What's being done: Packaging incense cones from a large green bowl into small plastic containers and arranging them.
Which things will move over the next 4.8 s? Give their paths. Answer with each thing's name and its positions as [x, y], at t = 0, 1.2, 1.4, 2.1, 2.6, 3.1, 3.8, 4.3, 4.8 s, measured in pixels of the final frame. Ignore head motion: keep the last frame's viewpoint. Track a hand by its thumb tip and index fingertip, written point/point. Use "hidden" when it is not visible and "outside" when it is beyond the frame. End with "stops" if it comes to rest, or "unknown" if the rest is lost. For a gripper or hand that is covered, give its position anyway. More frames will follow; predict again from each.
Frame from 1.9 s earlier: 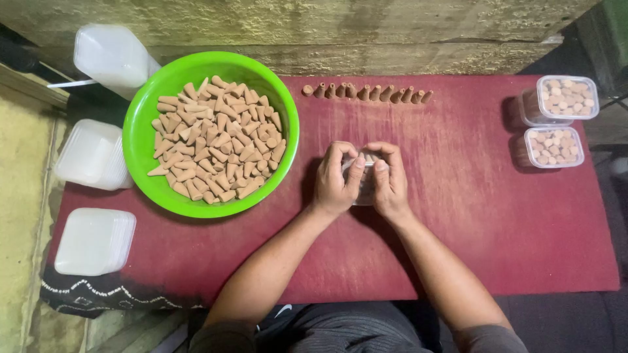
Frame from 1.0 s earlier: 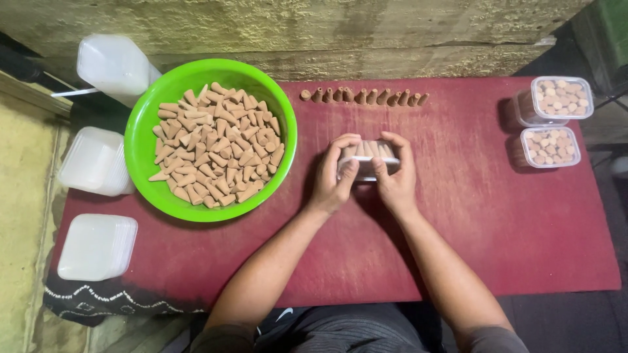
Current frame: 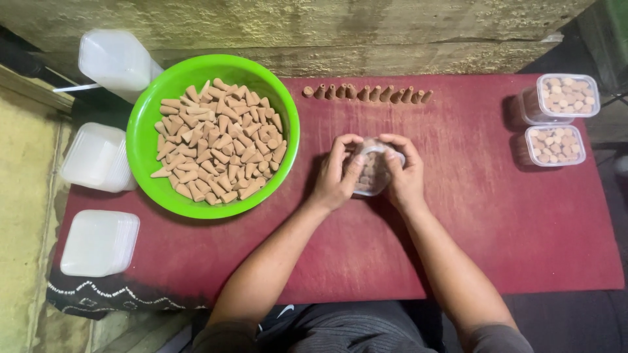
clear lidded plastic container of incense cones: [373, 168] [370, 160] [365, 165] [376, 156] [367, 149] [369, 156] [369, 157] [365, 171] [366, 174]
left hand: [362, 156]/[362, 143] [361, 157]/[350, 133] [360, 154]/[349, 142] [354, 146]/[361, 131] [361, 150]/[351, 118] [361, 151]/[357, 123] [366, 159]/[358, 144] [373, 159]/[362, 150] [361, 153]/[366, 146]
right hand: [389, 150]/[384, 136] [375, 154]/[381, 133] [396, 152]/[382, 140] [394, 142]/[387, 128] [368, 168]/[381, 128] [378, 153]/[379, 131] [376, 153]/[384, 130] [384, 148]/[375, 137] [389, 150]/[376, 148]

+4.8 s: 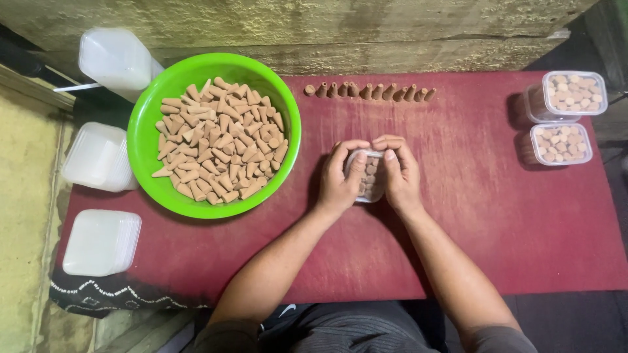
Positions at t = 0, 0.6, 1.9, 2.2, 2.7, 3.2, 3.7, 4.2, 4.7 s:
clear lidded plastic container of incense cones: [367, 175] [363, 171] [369, 165] [373, 176] [367, 179] [366, 180] [370, 167] [363, 151] [373, 149]
left hand: [361, 154]/[367, 147] [351, 151]/[351, 149] [352, 151]/[360, 151] [374, 162]/[371, 155] [366, 158]/[371, 148] [366, 158]/[357, 154] [369, 155]/[358, 131] [334, 129]/[352, 136] [369, 173]/[359, 116]
right hand: [390, 150]/[377, 148] [379, 154]/[372, 140] [396, 148]/[380, 142] [380, 157]/[376, 149] [377, 160]/[369, 153] [382, 155]/[367, 150] [373, 160]/[371, 146] [373, 183]/[387, 125] [378, 170]/[395, 144]

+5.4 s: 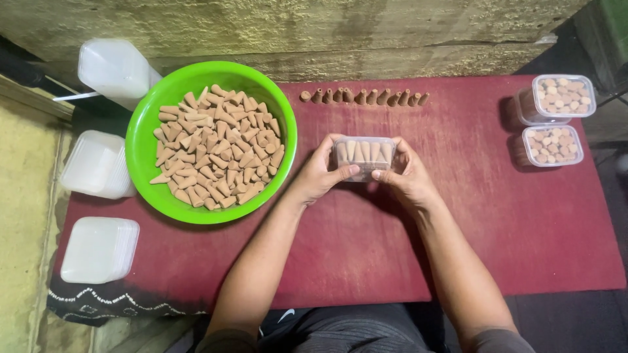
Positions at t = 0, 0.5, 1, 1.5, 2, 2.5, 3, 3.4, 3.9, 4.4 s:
clear lidded plastic container of incense cones: [364, 157] [361, 152] [367, 147] [368, 156] [368, 165] [369, 165] [361, 163] [351, 144] [368, 155] [366, 161]
left hand: [360, 167]/[351, 140] [350, 170]/[363, 149] [352, 155]/[348, 120] [357, 157]/[357, 124] [357, 161]/[362, 140] [364, 163]/[365, 145] [348, 152]/[356, 142] [321, 129]/[335, 123] [366, 171]/[356, 124] [365, 179]/[362, 140]
right hand: [365, 178]/[381, 154] [391, 151]/[379, 131] [381, 163]/[395, 119] [368, 161]/[380, 129] [369, 159]/[375, 139] [369, 162]/[378, 144] [387, 151]/[371, 126] [376, 169]/[388, 120] [371, 173]/[388, 145] [371, 174]/[381, 135]

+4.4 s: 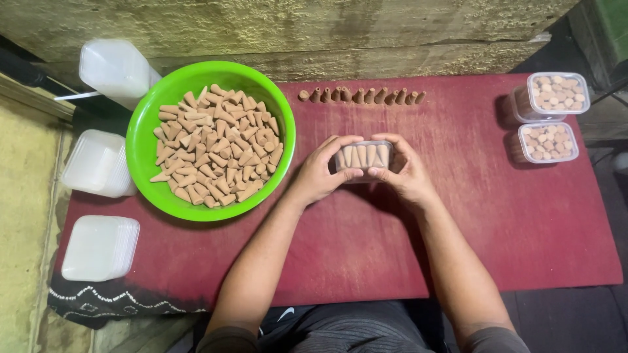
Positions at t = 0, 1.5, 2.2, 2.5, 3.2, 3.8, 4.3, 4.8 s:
clear lidded plastic container of incense cones: [364, 159] [349, 143] [362, 152] [361, 152] [450, 187] [565, 139] [550, 141] [550, 142]
left hand: [363, 176]/[360, 138] [327, 131]/[332, 112] [344, 147]/[348, 118] [342, 145]/[343, 119] [440, 215]/[449, 166] [540, 164]/[562, 124] [539, 163]/[554, 131] [541, 164]/[555, 128]
right hand: [369, 172]/[379, 133] [363, 158]/[361, 142] [389, 142]/[383, 120] [389, 146]/[384, 122] [458, 214]/[492, 163] [579, 163]/outside [558, 162]/[604, 137] [557, 162]/[617, 139]

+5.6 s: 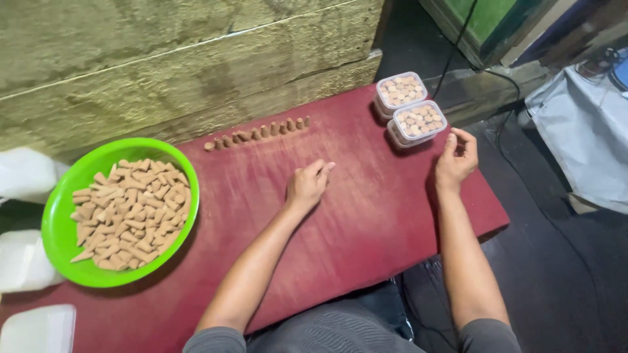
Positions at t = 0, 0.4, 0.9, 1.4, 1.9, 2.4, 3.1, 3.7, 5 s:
left hand: [332, 167]/[326, 178] [251, 221]/[248, 229] [169, 284]/[171, 283] [87, 268]/[82, 253] [89, 276]/[79, 247] [83, 278]/[67, 250] [103, 244]/[84, 227] [163, 215]/[153, 201] [168, 220]/[164, 213]
right hand: [454, 135]/[454, 130] [329, 182]/[325, 181] [202, 218]/[198, 217] [99, 217]/[91, 189] [156, 232]/[121, 210] [142, 197]/[125, 188] [163, 180]/[146, 166] [182, 175]/[159, 149] [179, 170]/[166, 143]

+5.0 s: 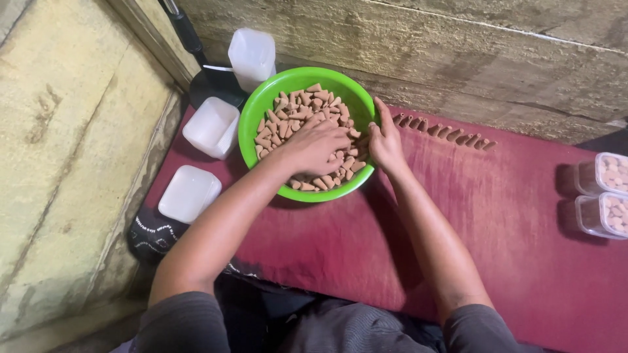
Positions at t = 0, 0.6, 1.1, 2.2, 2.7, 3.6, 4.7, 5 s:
left hand: [342, 163]/[340, 154] [250, 134]/[265, 117] [241, 139]/[254, 115] [249, 139]/[263, 111] [253, 137]/[269, 116] [255, 138]/[276, 115] stops
right hand: [371, 125]/[376, 94] [304, 114]/[307, 97] [275, 181]/[268, 165] [275, 178]/[263, 152] [325, 136]/[324, 118] [289, 167]/[275, 147] [322, 157]/[314, 135] [324, 198]/[326, 140]

